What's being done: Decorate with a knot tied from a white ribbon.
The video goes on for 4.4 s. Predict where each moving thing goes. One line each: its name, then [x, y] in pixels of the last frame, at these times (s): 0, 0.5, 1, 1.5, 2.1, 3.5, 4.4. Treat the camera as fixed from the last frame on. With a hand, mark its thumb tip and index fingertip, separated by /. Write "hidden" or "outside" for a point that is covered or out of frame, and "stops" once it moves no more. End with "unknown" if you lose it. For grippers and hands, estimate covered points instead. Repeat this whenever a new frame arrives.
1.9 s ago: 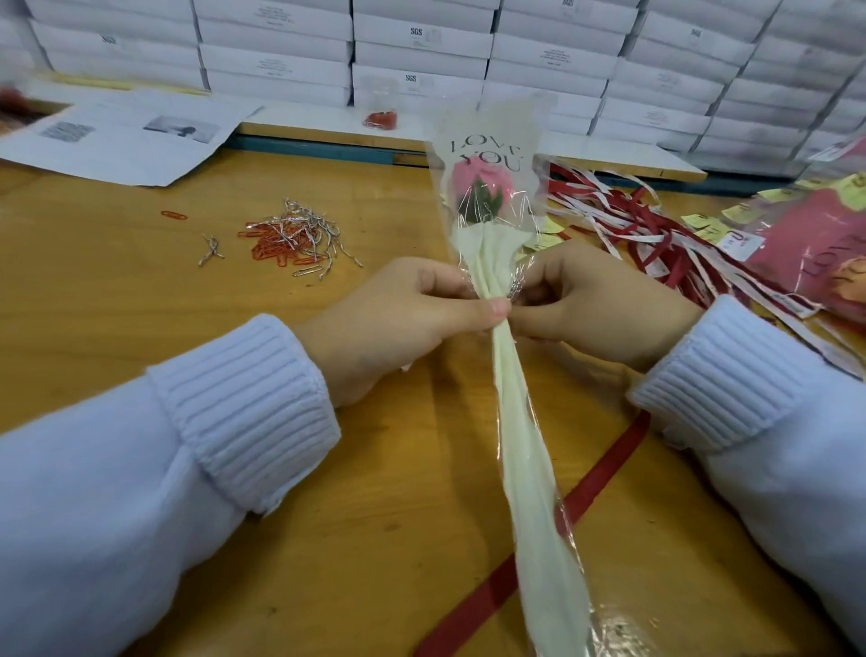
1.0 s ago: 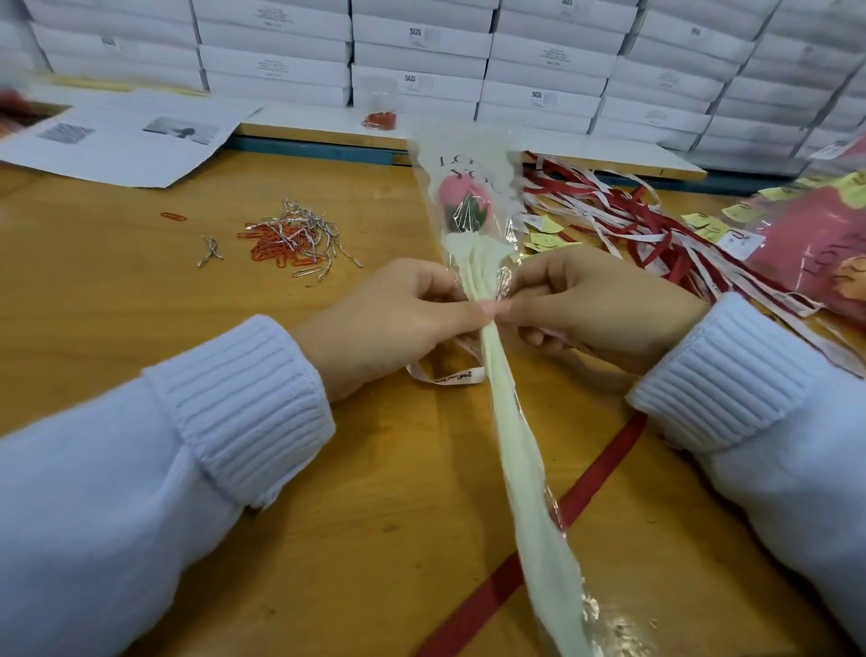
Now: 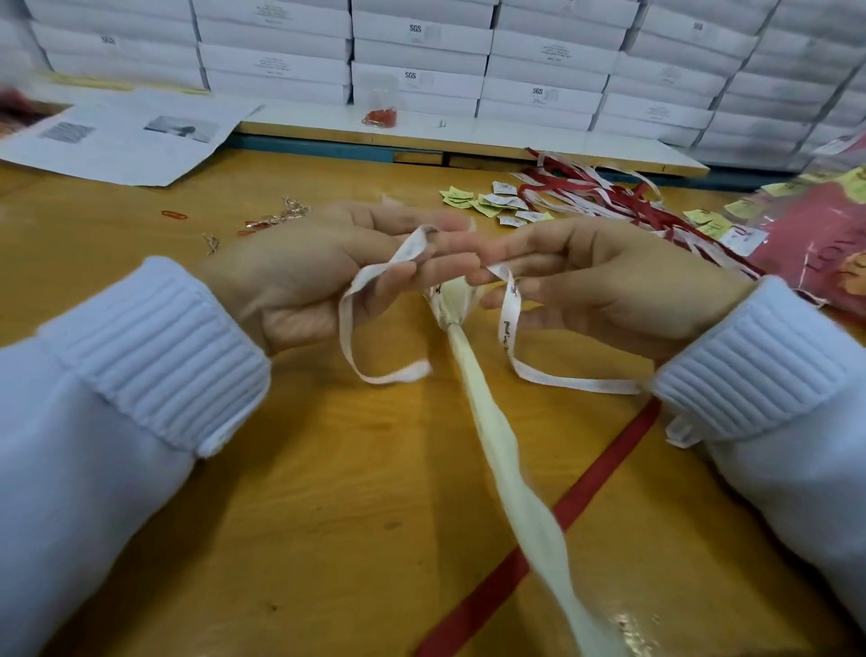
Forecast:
pink rose in clear and cream wrapping: [468, 363] [473, 372] [474, 373] [474, 373] [485, 376] [471, 378] [512, 385]
white printed ribbon: [506, 287] [448, 332] [452, 336] [456, 325] [455, 313] [454, 305] [466, 317]
left hand: [432, 250]/[476, 234] [447, 267]/[464, 270] [438, 270]/[455, 272] [437, 270]/[461, 267] [445, 255]/[466, 272] [469, 265]/[475, 300] [474, 317]/[488, 296]
right hand: [517, 303]/[473, 269] [513, 323]/[472, 288] [532, 379]/[498, 372] [515, 260]/[502, 278] [498, 268]/[476, 244] [471, 256]/[456, 257] [484, 264]/[470, 279]

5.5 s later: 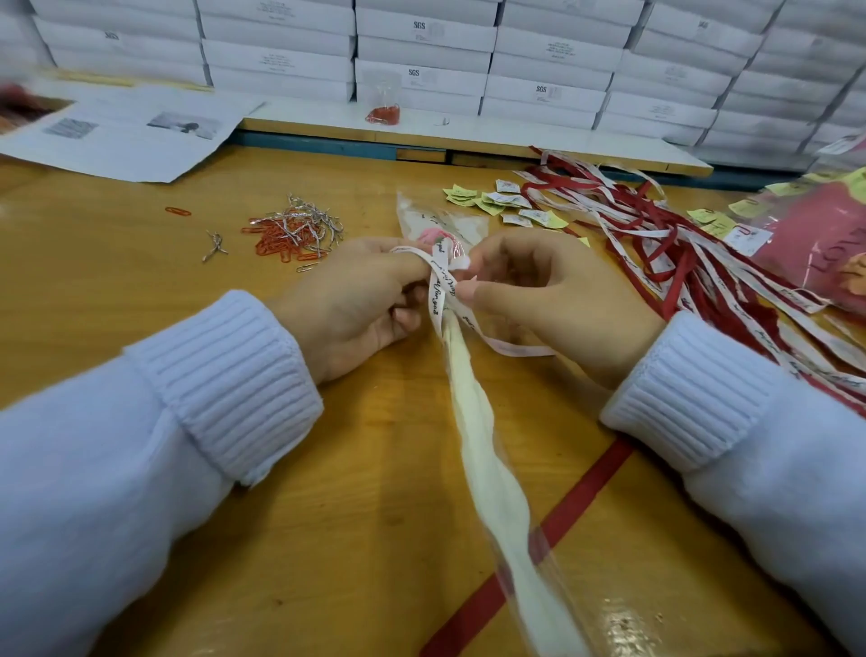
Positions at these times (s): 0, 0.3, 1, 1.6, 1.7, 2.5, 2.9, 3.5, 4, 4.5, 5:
pink rose in clear and cream wrapping: [461, 371] [462, 371] [443, 362] [447, 371] [453, 374] [454, 360] [459, 363] [466, 365] [470, 366] [482, 370] [463, 368]
white printed ribbon: [444, 282] [446, 277] [461, 273] [437, 309] [437, 309] [449, 298] [450, 307] [447, 306] [453, 308] [462, 315] [451, 312]
left hand: [437, 278]/[454, 264] [442, 274]/[458, 265] [428, 262]/[428, 256] [446, 262]/[456, 264] [444, 262]/[453, 266] [382, 282]/[415, 280] [359, 290]/[387, 282] [376, 195]/[341, 256] [449, 301]/[446, 310] [452, 292]/[438, 302] [426, 275]/[425, 329]
right hand: [451, 286]/[454, 276] [458, 281]/[462, 291] [551, 178]/[585, 219] [449, 308]/[450, 274] [457, 296]/[457, 284] [505, 291]/[503, 306] [519, 315]/[523, 334] [503, 296]/[499, 307] [456, 305]/[456, 311] [473, 313]/[470, 322] [464, 315]/[458, 321]

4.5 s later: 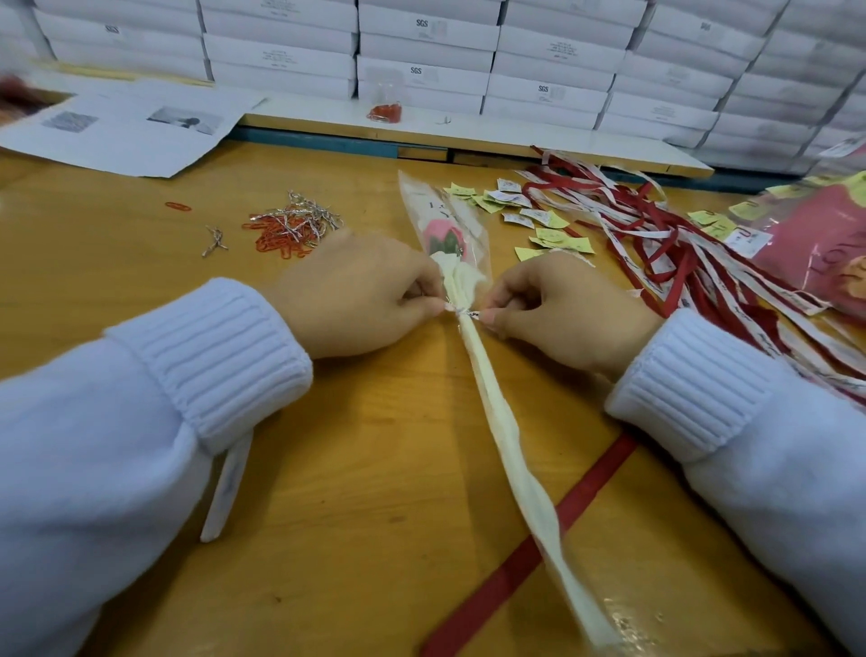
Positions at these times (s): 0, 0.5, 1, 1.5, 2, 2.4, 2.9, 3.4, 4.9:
pink rose in clear and cream wrapping: [482, 368] [463, 366] [463, 366] [467, 366] [448, 375] [465, 379] [479, 379] [468, 379] [459, 379]
white printed ribbon: [463, 313] [452, 310] [451, 309] [431, 295] [451, 304] [472, 294] [498, 308] [477, 294] [453, 311]
left hand: [453, 290]/[439, 300] [427, 273]/[425, 326] [432, 284]/[419, 315] [470, 268]/[474, 302] [459, 278]/[489, 282] [473, 304]/[475, 257] [498, 322]/[506, 309] [483, 306]/[489, 304] [477, 283]/[478, 292]
right hand: [474, 311]/[471, 320] [465, 313]/[458, 319] [466, 314]/[460, 323] [462, 304]/[464, 321] [474, 316]/[486, 337] [473, 262]/[470, 274] [483, 273]/[472, 259] [492, 271]/[487, 279] [451, 321]/[474, 262]

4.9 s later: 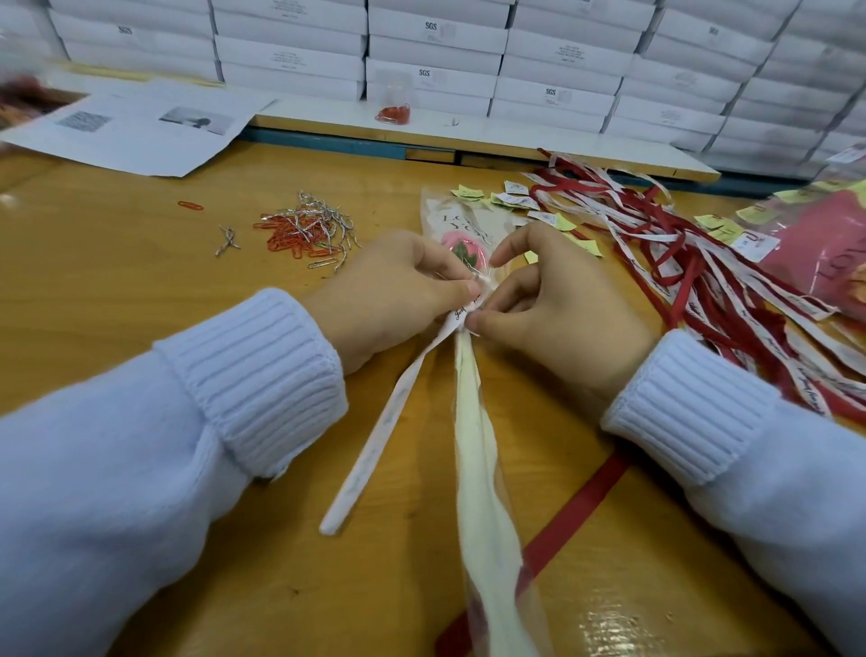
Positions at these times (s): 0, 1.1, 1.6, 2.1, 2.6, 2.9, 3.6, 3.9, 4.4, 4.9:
pink rose in clear and cream wrapping: [468, 379] [483, 375] [485, 369] [515, 360] [509, 359] [491, 374] [505, 385] [501, 388] [508, 386] [518, 388]
white printed ribbon: [463, 312] [467, 309] [465, 306] [459, 305] [459, 303] [471, 323] [485, 329] [482, 332] [494, 330] [487, 333]
left hand: [488, 285]/[488, 293] [453, 304]/[468, 291] [418, 300]/[442, 292] [370, 272]/[396, 276] [456, 270]/[440, 288] [482, 301]/[465, 302] [500, 319]/[486, 317] [490, 316]/[482, 319] [499, 316]/[490, 318] [469, 330]/[489, 308]
right hand: [461, 322]/[485, 264] [478, 292]/[473, 303] [504, 291]/[500, 307] [511, 293]/[508, 310] [481, 308]/[479, 312] [472, 313]/[472, 325] [472, 311]/[486, 292] [482, 346]/[484, 303] [483, 322]/[486, 327] [507, 342]/[491, 308]

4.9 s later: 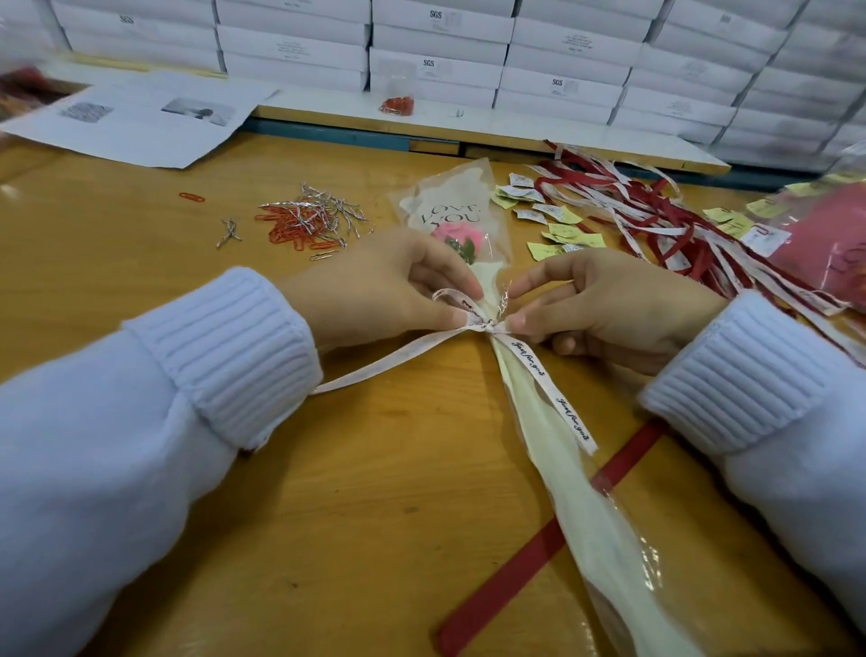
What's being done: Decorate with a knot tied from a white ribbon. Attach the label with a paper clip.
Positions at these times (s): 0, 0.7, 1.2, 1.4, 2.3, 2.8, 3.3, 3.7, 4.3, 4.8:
pink rose in clear and cream wrapping: [521, 382] [536, 373] [523, 366] [565, 364] [549, 402] [584, 455] [563, 461] [551, 459] [547, 462] [544, 458]
white printed ribbon: [490, 326] [483, 315] [496, 305] [516, 299] [589, 474] [654, 585] [637, 594] [629, 582] [625, 588] [614, 579]
left hand: [472, 323]/[493, 301] [464, 303]/[456, 313] [489, 292]/[481, 306] [506, 297]/[497, 312] [416, 226]/[422, 223] [435, 254]/[438, 232] [424, 238]/[419, 235] [413, 233]/[408, 247] [419, 222]/[411, 242] [406, 224]/[415, 257]
right hand: [510, 335]/[495, 301] [508, 315]/[509, 295] [509, 261]/[512, 277] [503, 278]/[516, 271] [522, 275]/[481, 300] [527, 320]/[504, 314] [564, 214]/[558, 225] [588, 240]/[586, 241] [563, 242]/[576, 246] [582, 204]/[572, 207]

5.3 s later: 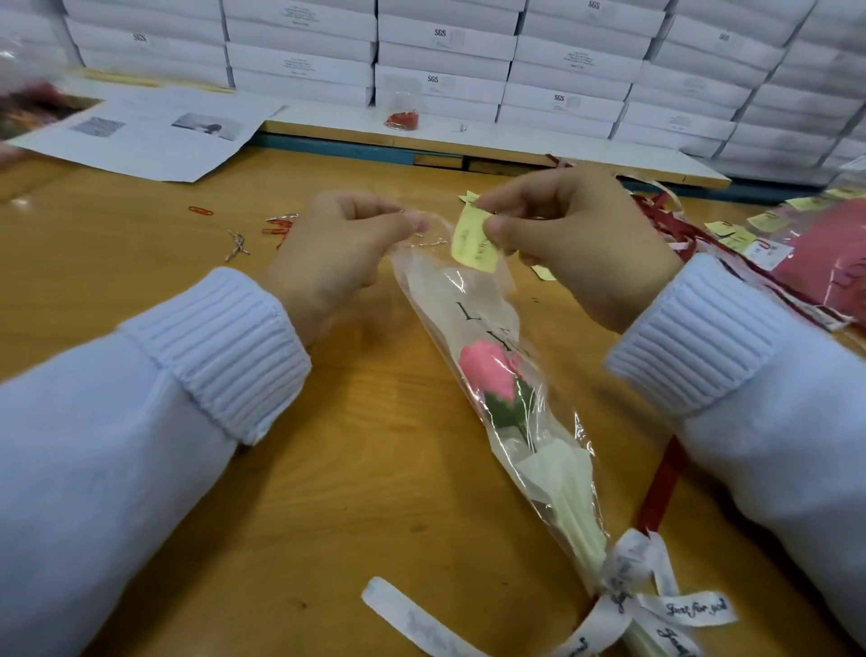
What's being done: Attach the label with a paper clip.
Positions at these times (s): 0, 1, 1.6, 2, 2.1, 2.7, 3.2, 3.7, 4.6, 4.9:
pink rose in clear and cream wrapping: [549, 467] [541, 481] [546, 483] [566, 464] [565, 465] [561, 481] [553, 476] [549, 473] [559, 475] [558, 475]
white printed ribbon: [625, 599] [634, 623] [632, 624] [640, 587] [637, 596] [653, 623] [641, 622] [631, 607] [638, 611] [637, 611]
yellow handwritten label: [474, 240] [447, 247] [440, 232] [436, 234] [439, 240] [440, 255] [442, 242] [439, 248] [439, 254] [440, 256]
left hand: [422, 219]/[430, 226] [427, 216]/[451, 238] [433, 213]/[444, 209] [427, 206]/[433, 204] [432, 210]/[437, 210] [438, 227]/[440, 230] [430, 225]/[442, 226] [430, 225]/[434, 225] [288, 235]/[271, 259] [286, 221]/[273, 242]
right hand: [488, 227]/[473, 207] [461, 224]/[457, 248] [465, 212]/[458, 247] [492, 203]/[487, 210] [492, 199]/[481, 211] [448, 244]/[445, 239] [451, 235]/[447, 230] [454, 238]/[446, 227] [453, 250]/[448, 239] [456, 251]/[450, 243]

